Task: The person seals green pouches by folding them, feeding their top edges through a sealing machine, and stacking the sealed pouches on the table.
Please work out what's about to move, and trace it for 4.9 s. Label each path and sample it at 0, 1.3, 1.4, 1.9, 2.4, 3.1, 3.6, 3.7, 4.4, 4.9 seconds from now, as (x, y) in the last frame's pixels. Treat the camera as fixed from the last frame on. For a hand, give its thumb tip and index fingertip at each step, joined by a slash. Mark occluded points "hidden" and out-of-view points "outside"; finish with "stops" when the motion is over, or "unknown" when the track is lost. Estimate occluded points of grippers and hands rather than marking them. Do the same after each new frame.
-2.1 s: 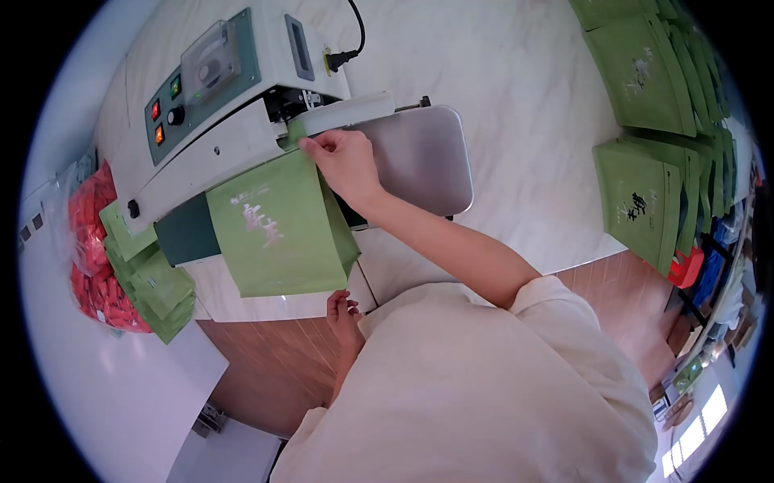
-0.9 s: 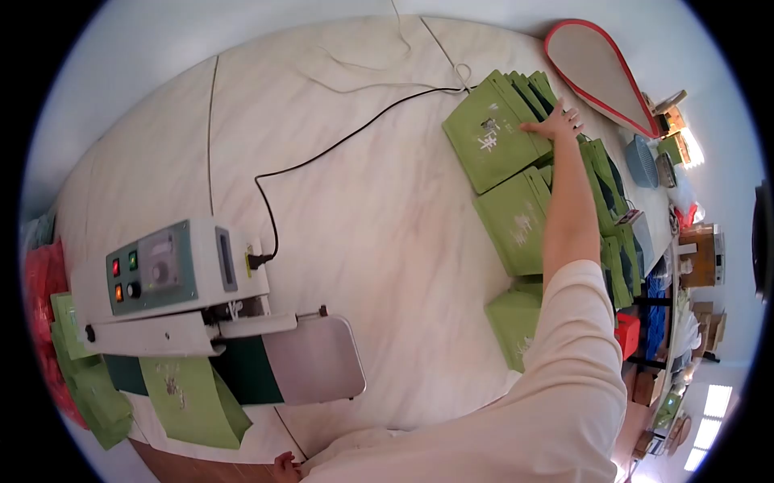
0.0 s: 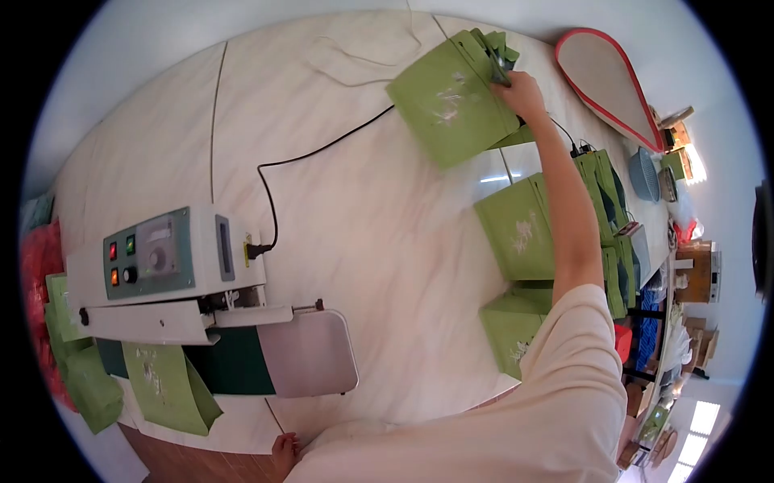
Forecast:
green pouch: hidden (408, 416) (410, 432) (353, 447) (316, 412) (301, 375) (274, 372) (267, 371) (248, 378) (234, 381)
left hand: (288, 437)/(293, 433) (346, 469)/(341, 458) (370, 480)/(379, 477) (323, 482)/(326, 478) (261, 390)/(260, 381) (224, 331)/(235, 329) (198, 331)/(206, 328) (194, 331)/(201, 328) (211, 431)/(211, 423) (282, 456)/(287, 452)
right hand: (492, 87)/(503, 86) (439, 433)/(444, 436) (430, 458)/(432, 460) (390, 472)/(389, 470) (357, 374)/(351, 367) (347, 328)/(347, 334) (311, 330)/(313, 331) (304, 330)/(309, 332) (282, 332)/(286, 337) (264, 330)/(268, 334)

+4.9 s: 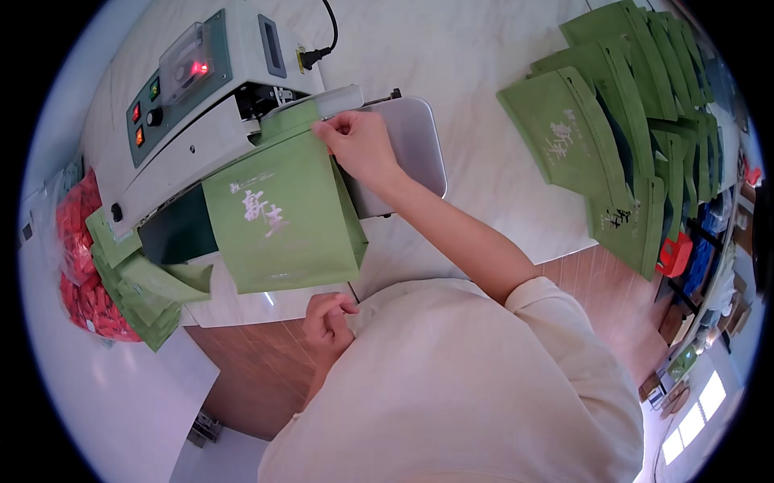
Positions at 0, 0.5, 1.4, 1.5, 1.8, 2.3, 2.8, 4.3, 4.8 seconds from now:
green pouch: (169, 280) (169, 280) (195, 290) (201, 291) (186, 292) (201, 313) (198, 320) stops
green pouch: (281, 211) (263, 221) (216, 259) (234, 245) stops
green pouch: (560, 133) (560, 133) (560, 133) (560, 133) (560, 133) (593, 133) (528, 280) (408, 186) (369, 194)
left hand: (337, 304)/(343, 297) (231, 326)/(231, 328) (189, 309)/(189, 308) (189, 313)/(188, 314) (178, 296)/(175, 297) (185, 304)/(173, 310) (457, 309)/(436, 254) (325, 143)/(339, 143) (279, 160)/(293, 161)
right hand: (317, 127)/(323, 137) (292, 137)/(299, 144) (270, 153)/(269, 165) (303, 140)/(301, 156) (590, 196)/(577, 193) (628, 177)/(650, 163) (580, 329)/(591, 330) (486, 110)/(481, 132) (436, 120)/(440, 136)

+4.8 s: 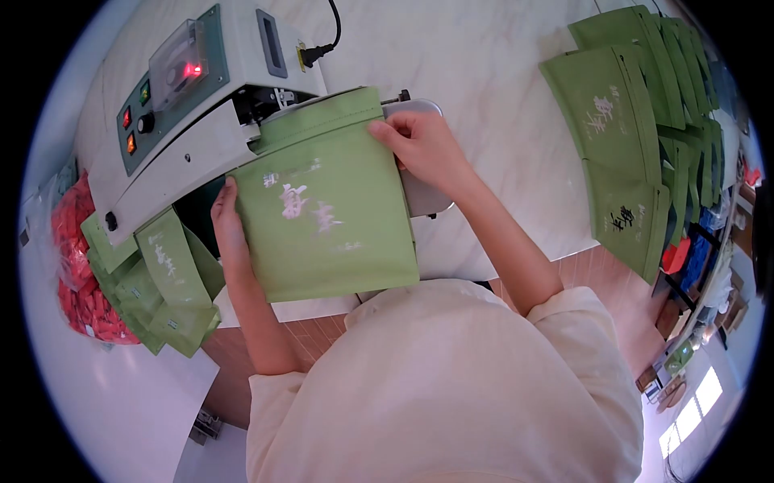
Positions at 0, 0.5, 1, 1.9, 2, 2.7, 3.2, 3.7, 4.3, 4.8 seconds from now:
green pouch: (324, 203) (305, 205) (288, 214) (262, 226) (259, 227) (193, 270) stops
green pouch: (602, 111) (602, 111) (602, 111) (602, 111) (602, 111) (602, 111) (570, 160) (433, 330) (411, 275) (396, 192)
left hand: (229, 180)/(245, 178) (223, 229)/(216, 211) (261, 280)/(257, 266) (268, 280)/(269, 266) (268, 282)/(269, 267) (272, 312)/(273, 298) (374, 317)/(328, 295) (404, 348)/(407, 350) (346, 270)/(337, 257) (296, 150)/(311, 150)
right hand: (375, 128)/(384, 143) (348, 131)/(362, 147) (320, 135)/(336, 152) (278, 149)/(295, 162) (274, 151)/(290, 163) (620, 89)/(661, 76) (621, 219)/(633, 227) (494, 360)/(497, 365) (494, 269)/(509, 263) (458, 115)/(461, 126)

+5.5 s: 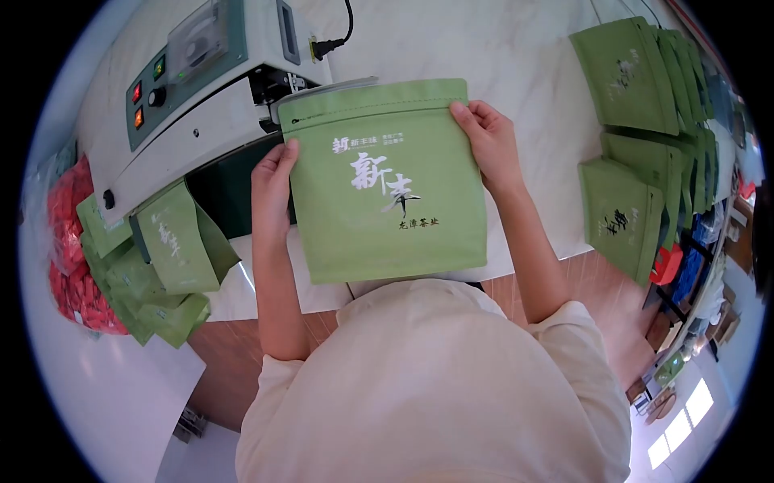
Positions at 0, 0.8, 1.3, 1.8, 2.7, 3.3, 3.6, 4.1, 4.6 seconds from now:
green pouch: (385, 184) (348, 186) (327, 189) (317, 191) (285, 200) (264, 212) (240, 227) stops
bunch of green pouches: (625, 76) (625, 76) (625, 76) (625, 76) (625, 76) (625, 76) (625, 76) (625, 73) (524, 128)
left hand: (291, 142)/(309, 147) (248, 152)/(259, 155) (235, 171)/(235, 169) (371, 288)/(384, 287) (345, 287)/(353, 287) (340, 286)/(344, 285) (340, 286)/(348, 285) (359, 290)/(367, 289) (394, 279)/(406, 280)
right hand: (455, 105)/(450, 114) (403, 110)/(406, 120) (379, 105)/(386, 117) (358, 108)/(363, 119) (312, 121)/(317, 131) (285, 130)/(293, 138) (361, 105)/(365, 107) (653, 90)/(670, 84) (578, 156)/(581, 155)

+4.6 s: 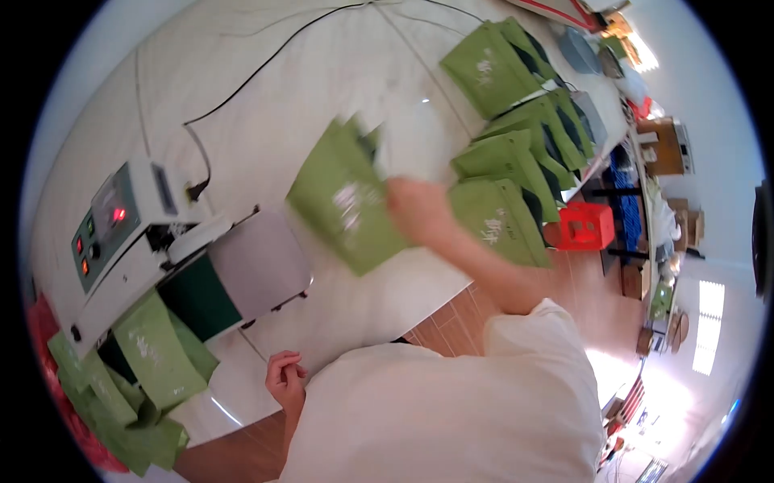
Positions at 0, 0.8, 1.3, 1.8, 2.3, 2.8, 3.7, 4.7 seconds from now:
green pouch: (155, 444) (155, 444) (155, 444) (155, 444) (155, 444) (155, 444) (152, 456) outside
green pouch: hidden hidden hidden hidden (165, 404) (165, 404) (163, 436) hidden
green pouch: (111, 389) (111, 389) (111, 389) (111, 389) (111, 389) (111, 389) (124, 404) (122, 422)
green pouch: hidden hidden hidden (296, 309) (345, 361) (281, 403) (187, 465) (187, 465)
bunch of green pouches: (351, 199) (339, 236) stops
bunch of green pouches: (492, 66) (486, 71) (419, 112) (419, 198) stops
left hand: (289, 362)/(296, 360) (288, 333)/(295, 328) (294, 359)/(301, 354) (295, 397)/(301, 395) (282, 417)/(261, 403) (301, 418)/(294, 406) (164, 458)/(167, 459) unknown
right hand: (392, 200)/(397, 198) (505, 68)/(516, 63) (463, 106)/(476, 110) (317, 311)/(340, 292) (389, 374)/(398, 369) (326, 425)/(313, 425) (106, 410)/(92, 393) (114, 435)/(119, 429)

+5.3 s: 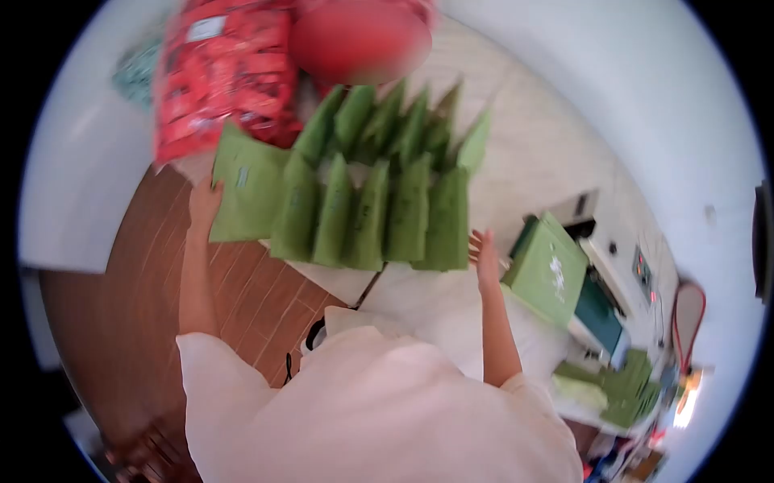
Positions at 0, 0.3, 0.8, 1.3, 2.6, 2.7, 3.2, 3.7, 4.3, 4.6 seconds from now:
green pouch: (547, 268) (547, 268) (496, 304) (527, 183) (580, 223) (580, 223) (580, 223) (580, 223) hidden hidden
green pouch: (580, 386) (580, 386) (580, 386) (580, 386) (576, 378) (580, 382) (568, 386) (610, 371) (611, 354) (609, 351)
left hand: (219, 182)/(213, 179) (217, 194)/(207, 188) (210, 190)/(202, 188) (219, 229)/(207, 212) (598, 384)/(621, 365) (594, 393)/(603, 375) (578, 392)/(580, 388) (623, 357)/(624, 351) (628, 334)/(621, 334) (624, 323)/(617, 326)
right hand: (490, 231)/(472, 231) (562, 271)/(573, 267) (527, 324)/(531, 324) (565, 175)/(569, 184) (593, 396)/(595, 394) (586, 398)/(588, 398) (583, 409)/(584, 409) (631, 373)/(632, 369) (637, 342)/(633, 343) (637, 341)/(632, 342)

